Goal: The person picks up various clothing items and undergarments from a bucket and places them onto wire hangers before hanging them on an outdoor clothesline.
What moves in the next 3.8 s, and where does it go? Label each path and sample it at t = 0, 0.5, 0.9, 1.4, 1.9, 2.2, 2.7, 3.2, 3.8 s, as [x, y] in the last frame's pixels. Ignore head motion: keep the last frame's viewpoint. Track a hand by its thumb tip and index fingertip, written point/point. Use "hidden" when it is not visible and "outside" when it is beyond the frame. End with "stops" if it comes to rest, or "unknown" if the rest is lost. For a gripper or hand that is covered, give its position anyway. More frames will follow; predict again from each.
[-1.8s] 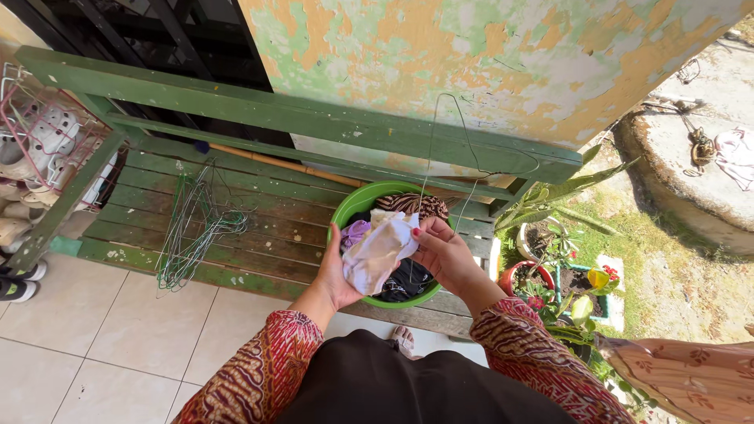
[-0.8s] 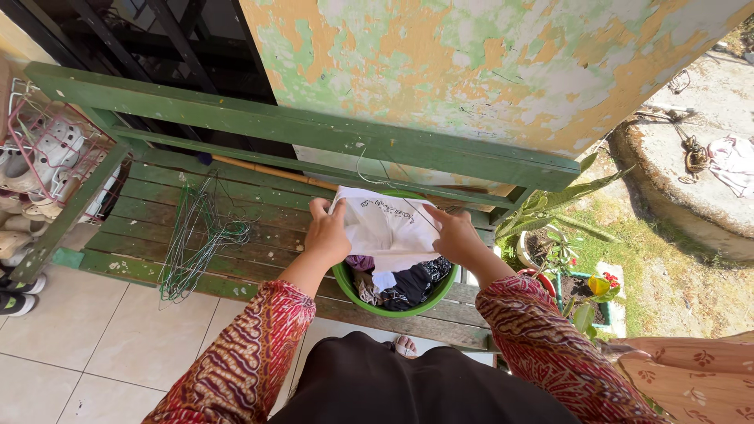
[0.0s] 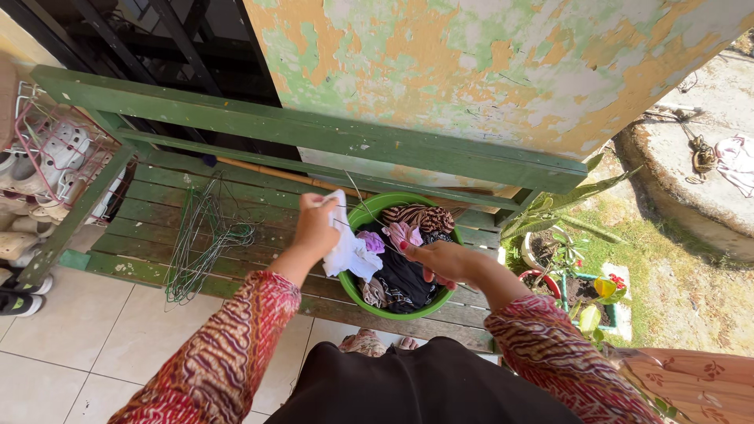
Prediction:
small white shirt: [345, 245] [361, 238] [326, 232] [328, 234] [367, 308] [428, 311] [518, 357] outside outside
thin wire hanger: [389, 236] [383, 221] [306, 199] [308, 215] [355, 274] [423, 275] [541, 301] outside outside
left hand: [335, 229]/[337, 201] [373, 180]/[360, 195] [282, 171]/[278, 185] [308, 196]/[300, 200] [365, 265]/[359, 258] [378, 249]/[369, 245] [474, 270]/[477, 270] [643, 359]/[642, 360] outside
right hand: [409, 249]/[414, 265] [395, 246]/[378, 237] [414, 256]/[389, 229] [389, 246]/[380, 242] [390, 285]/[391, 280] [483, 294]/[481, 292] [606, 353]/[611, 342] outside outside

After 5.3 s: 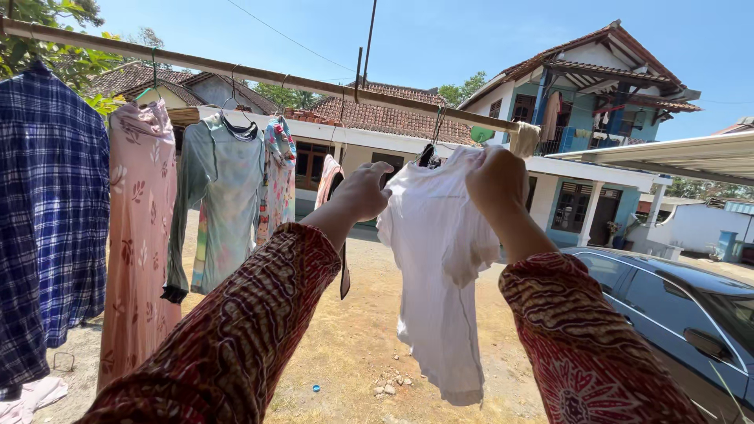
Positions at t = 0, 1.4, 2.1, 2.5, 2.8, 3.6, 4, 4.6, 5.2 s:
small white shirt: [438, 259] [399, 180] hidden hidden hidden hidden hidden hidden hidden
thin wire hanger: [438, 159] [400, 136] hidden hidden hidden hidden hidden hidden hidden
left hand: [391, 192]/[389, 169] [323, 149]/[321, 138] unknown
right hand: [480, 154]/[483, 161] [333, 144]/[360, 123] outside unknown

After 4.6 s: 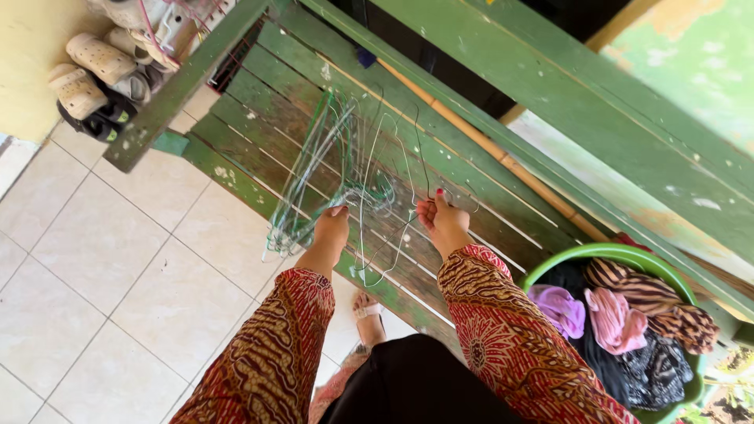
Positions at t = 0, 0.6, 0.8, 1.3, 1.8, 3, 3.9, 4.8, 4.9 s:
pink underwear: [615, 320] [615, 320] [615, 320] [601, 309] [637, 329] outside [620, 412] outside outside
dark wire hanger: [418, 177] [528, 301] [573, 375] outside outside outside outside outside outside
left hand: [346, 209]/[345, 210] [429, 246]/[438, 249] [489, 288]/[496, 294] [580, 320]/[584, 305] [620, 332]/[611, 324] [538, 333]/[522, 305] [530, 300]/[526, 296] [578, 382]/[587, 376] [564, 351]/[586, 339]
right hand: [438, 191]/[429, 200] [534, 273]/[520, 287] [601, 371]/[574, 348] outside outside outside outside outside outside

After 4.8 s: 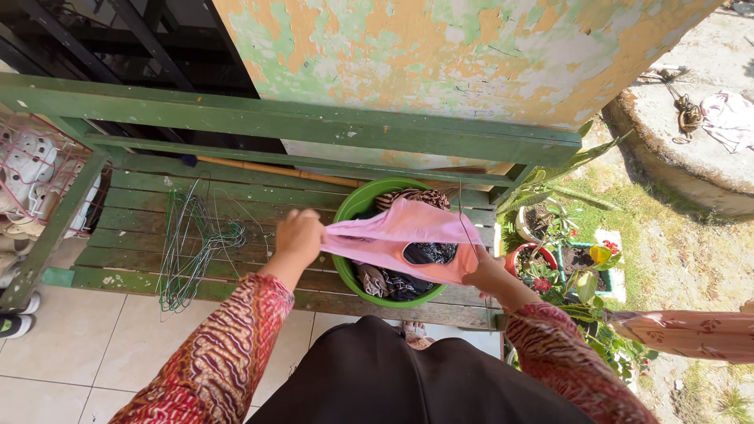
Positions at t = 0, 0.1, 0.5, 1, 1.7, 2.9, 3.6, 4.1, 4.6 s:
pink underwear: [406, 238] [408, 239] [413, 243] [376, 238] [397, 260] [372, 227] [369, 199] [366, 213] [364, 220]
dark wire hanger: [469, 236] [478, 240] [488, 222] [473, 256] [409, 172] [407, 237] [393, 169] [390, 140] [345, 199]
left hand: [329, 238]/[333, 234] [313, 226]/[322, 216] [326, 223]/[337, 210] [356, 181]/[355, 167] [369, 180]/[371, 175] [356, 175]/[350, 171] [388, 152]/[363, 163] [342, 119]/[337, 152] [338, 178]/[318, 193]
right hand: [469, 268]/[492, 232] [476, 272]/[496, 240] [492, 261]/[495, 230] [448, 269]/[444, 251] [412, 226]/[407, 223] [430, 263]/[417, 263] [401, 235]/[381, 217] [367, 239]/[370, 202] [448, 232]/[440, 222]

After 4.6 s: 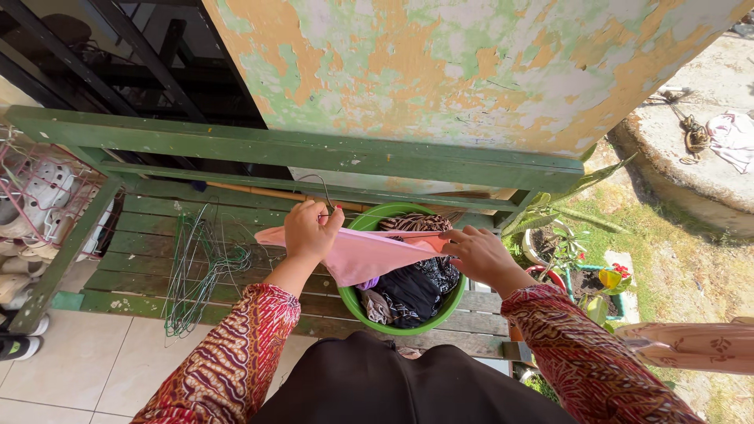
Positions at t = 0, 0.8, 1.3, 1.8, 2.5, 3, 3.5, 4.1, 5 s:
pink underwear: [365, 253] [444, 243] [483, 219] [478, 254] [519, 308] outside outside hidden hidden
dark wire hanger: [348, 230] [429, 187] [481, 188] [513, 198] [575, 253] outside hidden hidden hidden
left hand: [341, 210]/[320, 225] [391, 206]/[381, 187] [419, 208]/[411, 172] [381, 218]/[374, 168] [496, 212]/[475, 215] outside unknown
right hand: [450, 262]/[443, 252] [455, 188]/[457, 189] [515, 194]/[514, 192] [544, 207]/[540, 208] [621, 338]/[614, 330] outside unknown

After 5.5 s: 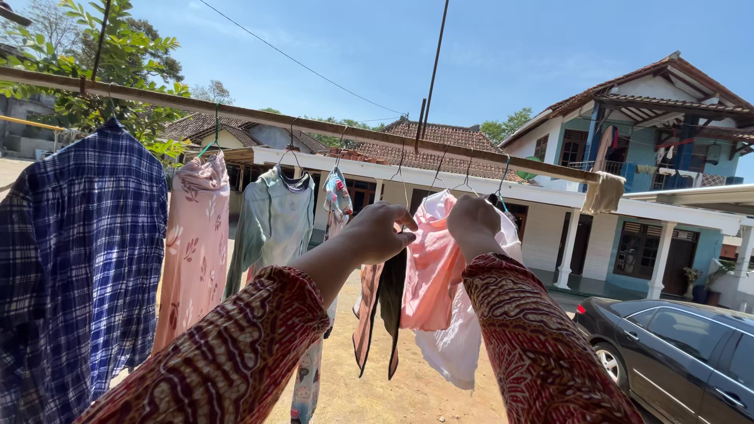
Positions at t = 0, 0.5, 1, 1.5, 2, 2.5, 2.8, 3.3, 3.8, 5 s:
left hand: [414, 239]/[413, 228] [355, 243]/[351, 212] outside unknown
right hand: [460, 206]/[463, 211] [373, 208]/[400, 179] outside/[27, 340] unknown

